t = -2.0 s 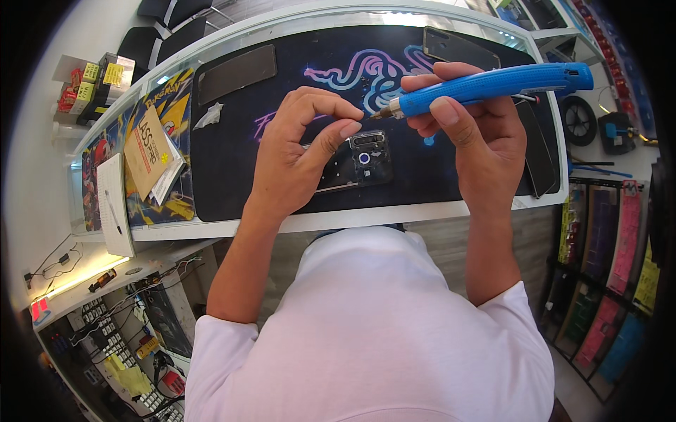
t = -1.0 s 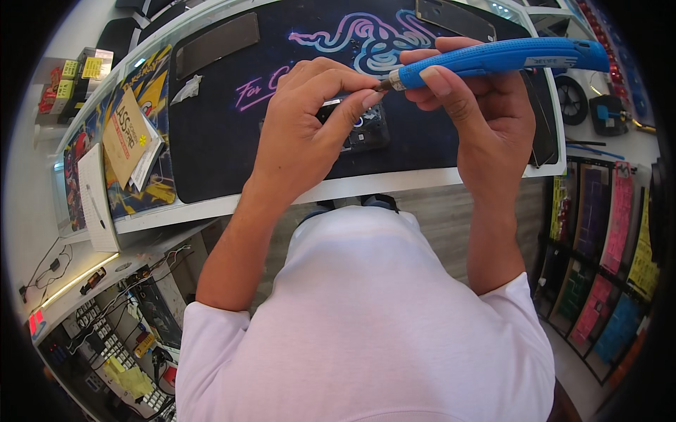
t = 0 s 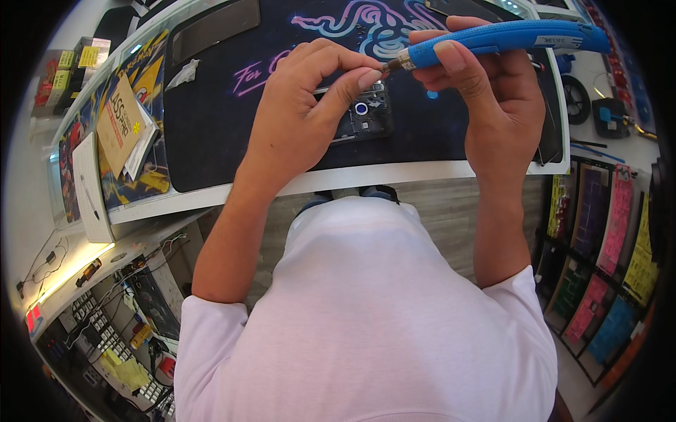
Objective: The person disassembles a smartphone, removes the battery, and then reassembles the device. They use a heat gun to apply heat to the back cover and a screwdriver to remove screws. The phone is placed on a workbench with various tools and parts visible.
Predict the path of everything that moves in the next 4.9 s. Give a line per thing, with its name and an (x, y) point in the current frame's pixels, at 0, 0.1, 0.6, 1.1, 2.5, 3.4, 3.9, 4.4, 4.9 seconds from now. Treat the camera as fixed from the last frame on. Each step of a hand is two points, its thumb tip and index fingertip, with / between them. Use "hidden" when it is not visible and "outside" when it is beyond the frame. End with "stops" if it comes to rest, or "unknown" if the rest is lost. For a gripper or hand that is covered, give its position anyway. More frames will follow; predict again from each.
blue electric screwdriver: (499, 37) (497, 36) (498, 39) (498, 37) (461, 26) (472, 39) (492, 32) (472, 12) (415, 27)
left hand: (375, 81)/(373, 72) (374, 77)/(374, 70) (364, 76)/(362, 67) (370, 78)/(367, 69) (355, 96)/(352, 89) (330, 72)/(352, 69) (316, 67)/(347, 60) (350, 80)/(350, 71) (342, 103)/(341, 90)
right hand: (451, 52)/(449, 23) (457, 48)/(453, 21) (452, 50)/(450, 17) (450, 48)/(451, 15) (402, 68)/(405, 32) (443, 47)/(437, 17) (445, 49)/(443, 2) (407, 37)/(430, 3) (376, 67)/(379, 31)

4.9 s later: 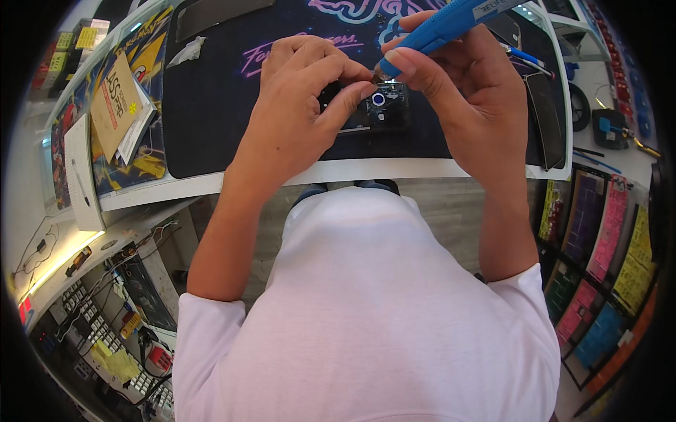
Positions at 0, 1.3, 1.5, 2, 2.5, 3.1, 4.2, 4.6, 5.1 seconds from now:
blue electric screwdriver: (449, 23) (455, 37) (456, 37) (452, 36) (441, 31) (546, 77) (550, 67) (553, 88) (527, 55)
left hand: (359, 92)/(358, 78) (344, 95)/(352, 74) (345, 96)/(349, 76) (343, 98)/(352, 73) (343, 98)/(349, 75) (370, 37)/(369, 28) (339, 34)/(376, 47) (364, 49)/(375, 50) (389, 97)/(396, 83)
right hand: (405, 58)/(410, 22) (380, 88)/(390, 56) (378, 86)/(391, 56) (375, 86)/(390, 55) (390, 85)/(388, 49) (502, 84)/(505, 57) (509, 68)/(506, 15) (496, 83)/(511, 31) (448, 77)/(463, 43)

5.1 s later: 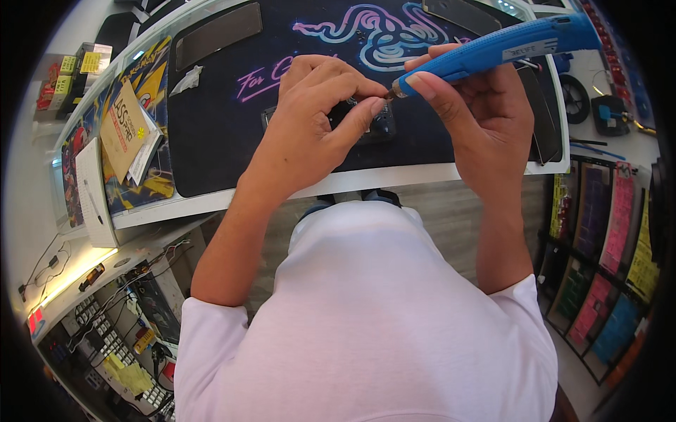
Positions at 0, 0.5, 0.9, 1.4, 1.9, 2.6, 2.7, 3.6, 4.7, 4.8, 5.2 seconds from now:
blue electric screwdriver: (494, 50) (453, 42) (451, 39) (450, 39) (447, 39) (436, 42) (436, 40) (524, 78) (519, 53) (520, 54) (521, 63)
left hand: (372, 110)/(377, 96) (356, 111)/(369, 96) (359, 110)/(371, 94) (357, 116)/(364, 90) (352, 122)/(353, 89) (357, 128)/(356, 91) (357, 127)/(356, 91) (357, 44)/(352, 35) (372, 75)/(380, 70) (373, 76)/(381, 70) (382, 85)/(386, 79)
right hand: (419, 85)/(431, 49) (387, 92)/(402, 71) (386, 93)/(395, 64) (386, 94)/(395, 65) (385, 93)/(393, 65) (386, 100)/(391, 69) (387, 97)/(390, 65) (481, 91)/(481, 63) (484, 64)/(475, 19) (486, 62)/(479, 19) (481, 73)/(483, 30)

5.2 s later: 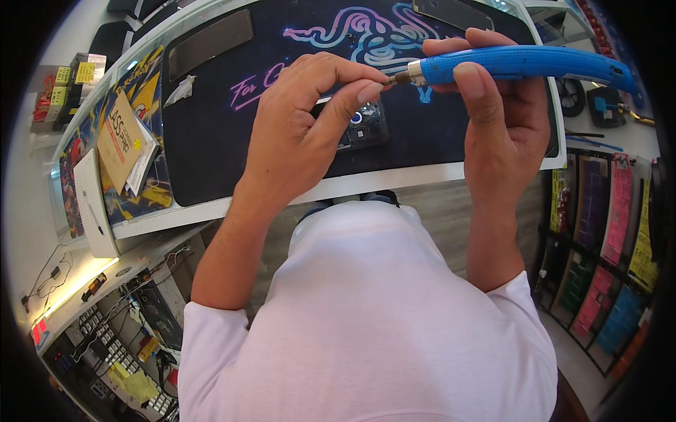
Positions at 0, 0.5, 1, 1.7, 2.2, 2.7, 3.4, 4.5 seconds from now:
blue electric screwdriver: (512, 61) (503, 53) (466, 38) (435, 47) (439, 46) (447, 45) (428, 46) (513, 64)
left hand: (373, 89)/(377, 83) (378, 99)/(380, 93) (368, 105)/(371, 96) (361, 106)/(371, 98) (361, 107)/(372, 98) unknown
right hand: (472, 74)/(473, 29) (453, 73)/(456, 38) (402, 86)/(412, 53) (388, 93)/(398, 60) (388, 91)/(400, 67) (391, 94)/(401, 64) (383, 93)/(394, 63) (465, 82)/(467, 51)

